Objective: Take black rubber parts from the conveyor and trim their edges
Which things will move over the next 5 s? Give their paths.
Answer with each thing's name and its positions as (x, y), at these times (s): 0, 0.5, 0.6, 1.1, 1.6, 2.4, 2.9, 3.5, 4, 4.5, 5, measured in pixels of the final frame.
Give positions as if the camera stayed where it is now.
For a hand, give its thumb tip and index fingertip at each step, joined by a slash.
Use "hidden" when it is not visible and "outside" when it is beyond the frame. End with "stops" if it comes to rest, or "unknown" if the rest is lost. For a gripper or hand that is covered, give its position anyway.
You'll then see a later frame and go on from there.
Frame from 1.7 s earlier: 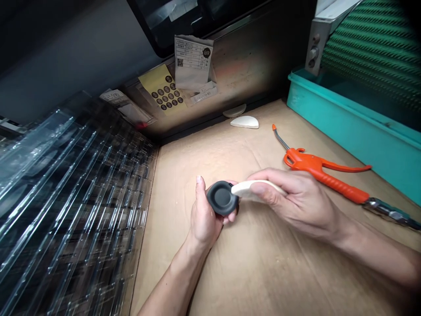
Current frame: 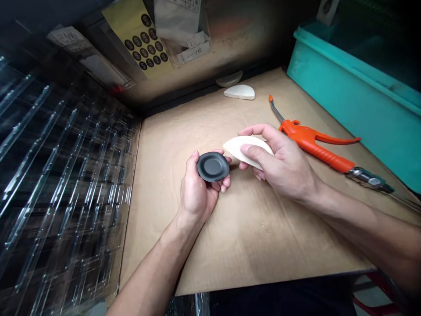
black oval rubber part: (213, 167) (206, 163) (207, 164) (215, 167) (216, 169) (219, 172) (219, 173) (218, 174) stops
white half-moon trimming tool: (248, 150) (242, 157) (242, 157) (242, 156) (239, 171) (240, 167) (241, 164) (243, 163) (239, 170) (240, 165) (240, 178)
left hand: (198, 151)/(223, 153) (188, 152)/(215, 154) (188, 151)/(217, 154) (195, 148)/(225, 153) (202, 148)/(228, 158) (205, 148)/(230, 164) (203, 149)/(229, 167) (202, 151)/(228, 171) (200, 153)/(228, 171) (199, 154)/(228, 172) (199, 153)/(230, 168)
right hand: (241, 146)/(239, 136) (237, 149)/(229, 142) (237, 151)/(229, 142) (235, 152)/(226, 143) (232, 164)/(221, 157) unknown

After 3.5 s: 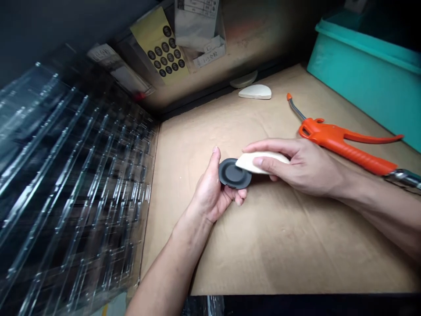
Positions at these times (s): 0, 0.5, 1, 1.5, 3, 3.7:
white half-moon trimming tool: (262, 163) (259, 170) (259, 165) (260, 178) (260, 177) (267, 154)
left hand: (218, 151)/(246, 171) (215, 153)/(246, 171) (215, 154)/(245, 172) (215, 153)/(247, 168) (215, 153)/(247, 166) (214, 152)/(242, 157)
right hand: (252, 165)/(241, 157) (249, 168)/(238, 164) (249, 163)/(239, 158) (249, 171)/(236, 170) (248, 171)/(236, 173) (260, 150)/(254, 145)

